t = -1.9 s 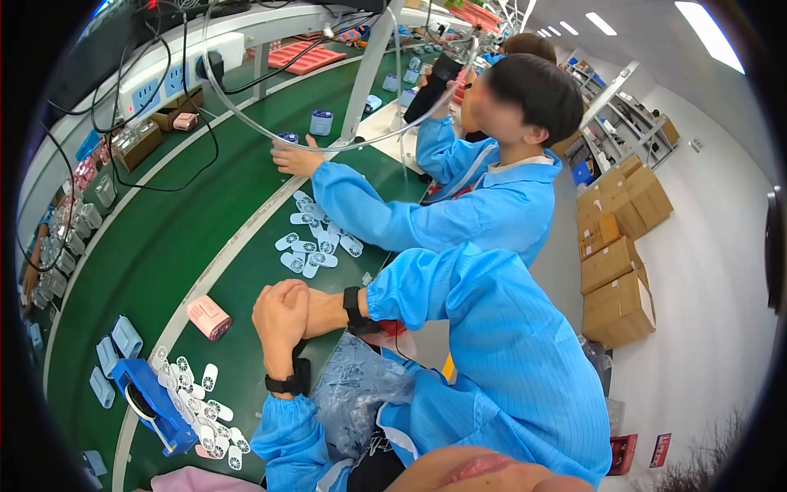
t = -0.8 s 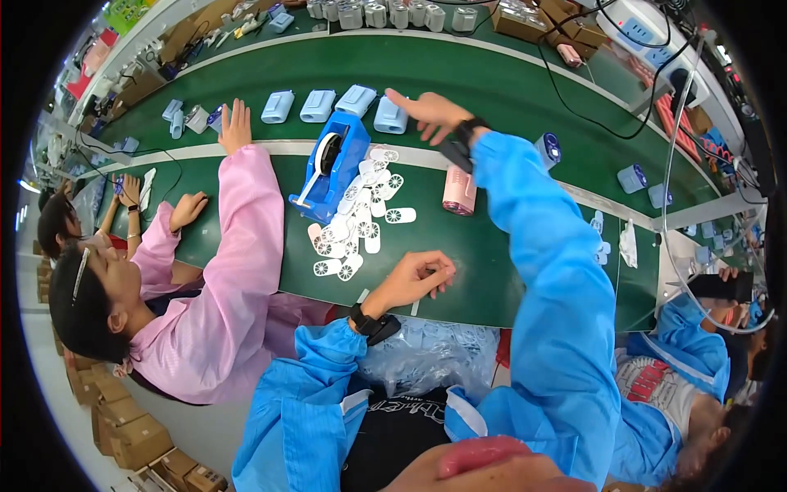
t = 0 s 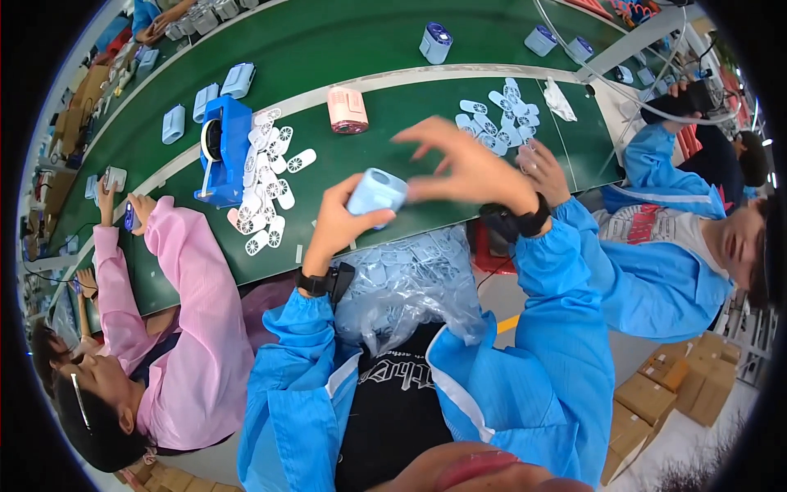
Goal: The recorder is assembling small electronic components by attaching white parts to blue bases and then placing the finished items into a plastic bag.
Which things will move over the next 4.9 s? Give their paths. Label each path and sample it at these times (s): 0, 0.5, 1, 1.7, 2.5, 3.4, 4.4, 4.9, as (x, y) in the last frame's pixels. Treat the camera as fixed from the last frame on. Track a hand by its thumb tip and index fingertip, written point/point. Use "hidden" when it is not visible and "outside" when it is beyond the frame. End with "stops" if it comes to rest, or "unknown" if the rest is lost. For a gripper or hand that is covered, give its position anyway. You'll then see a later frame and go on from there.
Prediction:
light blue fan body: (376, 197) (358, 197) (360, 237) (354, 254) (410, 196) hidden hidden (370, 53)
light blue oval grille cover: hidden (490, 140) (390, 201) (371, 198) hidden hidden hidden hidden
left hand: (389, 213)/(379, 183) (369, 199)/(360, 172) (411, 248)/(370, 174) (351, 250)/(332, 185) (351, 201)/(328, 161) (469, 160)/(460, 168) (456, 146)/(453, 147) (384, 158)/(375, 138)
right hand: (417, 185)/(404, 150) (487, 150)/(490, 134) (408, 215)/(392, 197) (395, 261)/(383, 195) (425, 189)/(415, 147) (422, 196)/(422, 181) (411, 178)/(403, 161) (394, 57)/(403, 45)

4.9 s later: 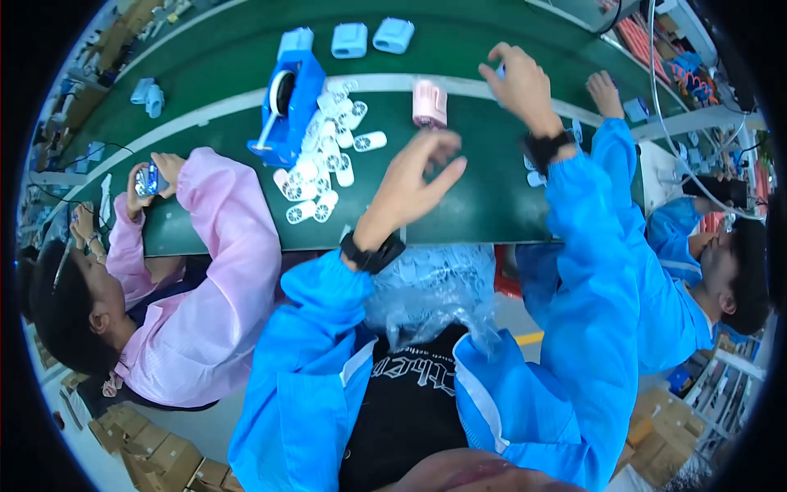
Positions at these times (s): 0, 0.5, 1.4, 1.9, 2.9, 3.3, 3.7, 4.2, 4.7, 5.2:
light blue fan body: (502, 71) (633, 143) stops
light blue fan body: (393, 36) (393, 36) (429, 194) (434, 196) (457, 239) (467, 242) (466, 245) (464, 228) (462, 236) (479, 177)
light blue oval grille cover: hidden hidden hidden (539, 173) (468, 219) (478, 222) (476, 229) (465, 194) hidden hidden
left hand: (460, 164)/(456, 143) (428, 203)/(426, 203) (431, 197)/(423, 172) (437, 196)/(434, 167) (462, 264)/(461, 192) (471, 270)/(470, 195) (468, 266)/(473, 206) (449, 213)/(429, 156) (428, 247)/(418, 188) (457, 178)/(452, 154)
right hand: (484, 69)/(495, 60) (407, 44)/(423, 10) (524, 179)/(544, 172) (537, 178)/(547, 170) (485, 241)/(470, 211) (487, 243)/(478, 213) (488, 251)/(479, 217) (442, 252)/(470, 191) (431, 265)/(476, 188) (490, 189)/(489, 149)

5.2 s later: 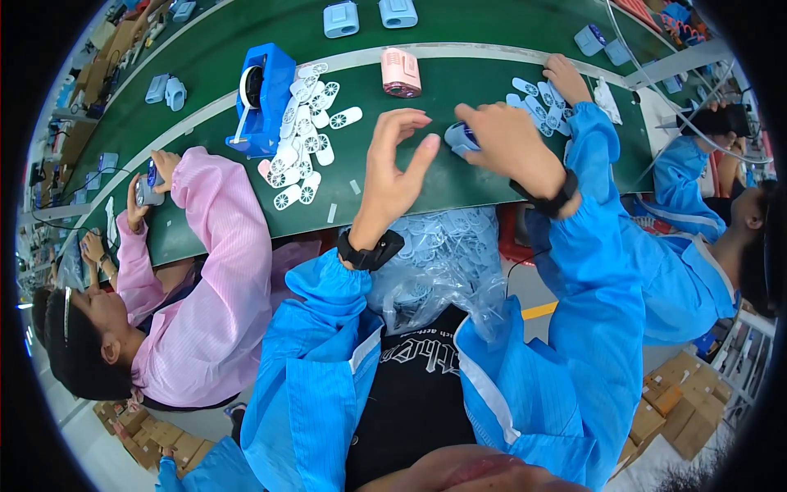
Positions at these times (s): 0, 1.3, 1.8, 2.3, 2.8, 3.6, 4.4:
light blue fan body: (462, 139) (475, 42) (590, 43) stops
light blue fan body: (397, 12) (397, 12) (420, 5) (419, 151) (408, 168) (396, 216) (409, 223)
light blue oval grille cover: hidden hidden hidden (513, 111) (488, 109) (428, 180) (423, 174)
left hand: (434, 142)/(426, 119) (431, 154)/(430, 143) (426, 174)/(425, 163) (437, 167)/(427, 134) (407, 158)/(412, 146) (444, 235)/(409, 153) (390, 220)/(377, 162)
right hand: (478, 152)/(470, 110) (470, 43)/(465, 20) (418, 15)/outside (481, 122)/(491, 112) (484, 119)/(486, 105) (459, 197)/(439, 171) (425, 235)/(429, 172)

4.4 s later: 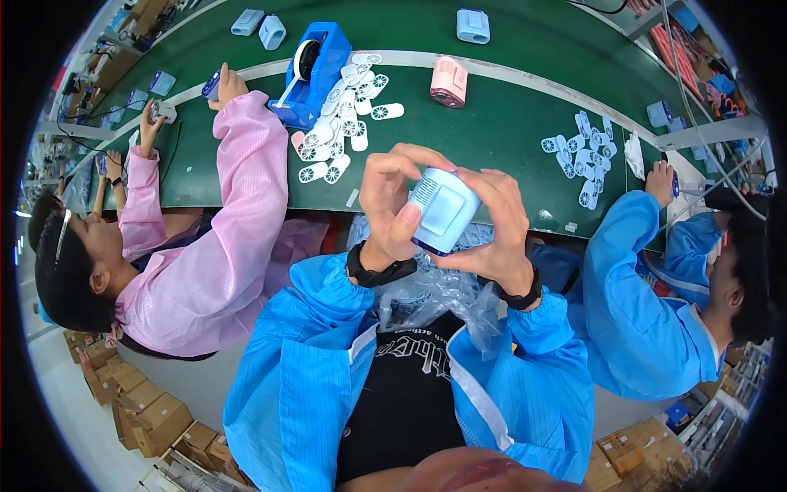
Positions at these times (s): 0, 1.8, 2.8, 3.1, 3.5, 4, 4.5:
light blue fan body: (441, 210) hidden hidden (482, 26) stops
light blue fan body: (472, 26) (472, 26) (472, 26) (504, 3) (522, 107) (472, 159) (434, 178)
light blue oval grille cover: hidden hidden hidden hidden hidden (556, 144) (466, 179)
left hand: (415, 211)/(414, 154) (536, 158)/(535, 158) (446, 166)/(446, 166) (446, 164)/(446, 165) (465, 150)/(460, 118) (457, 152)/(462, 139) (453, 203)/(440, 145)
right hand: (440, 238)/(460, 176) (480, 173)/(484, 156) (452, 28)/(474, 16) (493, 27)/(518, 37) (509, 131)/(510, 102) (552, 141)/(555, 129) (469, 186)/(455, 150)

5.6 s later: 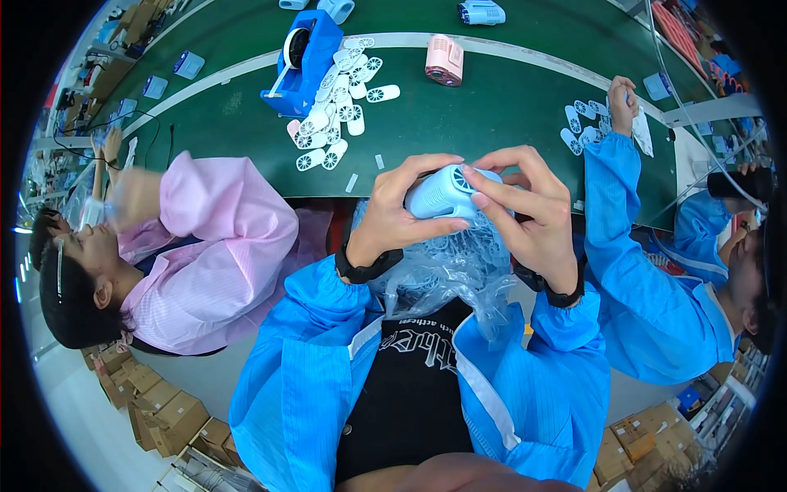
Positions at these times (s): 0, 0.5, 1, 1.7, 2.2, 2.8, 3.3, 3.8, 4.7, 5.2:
light blue fan body: (444, 194) (444, 181) (443, 194) (495, 144) (495, 147) (495, 149) (484, 162) (497, 20) (536, 7) (536, 7)
light blue fan body: (336, 9) (336, 9) (336, 9) (336, 9) (336, 9) (336, 9) (336, 9) (336, 9) outside (458, 149)
light blue oval grille cover: (467, 180) (459, 149) hidden hidden hidden hidden (456, 147) hidden hidden hidden
left hand: (465, 230)/(454, 160) (461, 179)/(440, 128) (423, 204)/(412, 142) (466, 138)/(459, 110) (540, 155)/(526, 152) (490, 93)/(497, 83) (467, 141)/(486, 141) (453, 144)/(456, 142) (440, 137)/(443, 131) (456, 173)/(453, 134)
right hand: (485, 192)/(467, 169) (446, 222)/(465, 152) (437, 229)/(469, 146) (495, 156)/(489, 123) (480, 170)/(478, 150) (486, 156)/(491, 123) (466, 178)/(505, 145) (490, 27)/(511, 6) (448, 8)/outside (543, 123)/(553, 112)

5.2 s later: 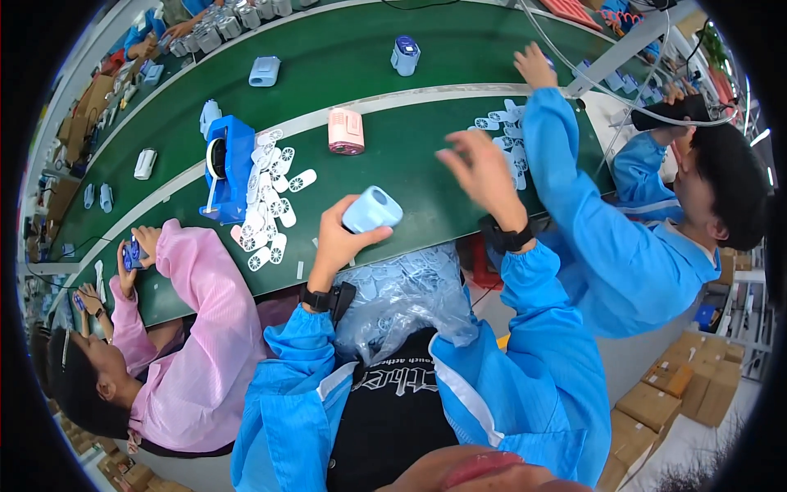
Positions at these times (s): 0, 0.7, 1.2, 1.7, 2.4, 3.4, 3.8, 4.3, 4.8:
light blue fan body: (371, 213) (354, 204) (358, 223) (344, 239) (345, 242) (360, 235) (344, 231) (401, 189) hidden
light blue oval grille cover: hidden (475, 153) (411, 164) (370, 212) (368, 212) hidden hidden hidden hidden
left hand: (386, 230)/(373, 196) (359, 210)/(355, 187) (363, 222)/(361, 193) (388, 262)/(345, 193) (390, 256)/(355, 201) (364, 249)/(331, 198) (344, 247)/(313, 205) (381, 204)/(366, 179) (465, 182)/(444, 184)
right hand: (446, 156)/(452, 141) (474, 158)/(478, 147) (419, 176)/(412, 162) (392, 224)/(376, 203) (394, 264)/(365, 221) (382, 261)/(379, 198) (376, 271)/(376, 197) (424, 201)/(411, 159) (414, 216)/(406, 193)

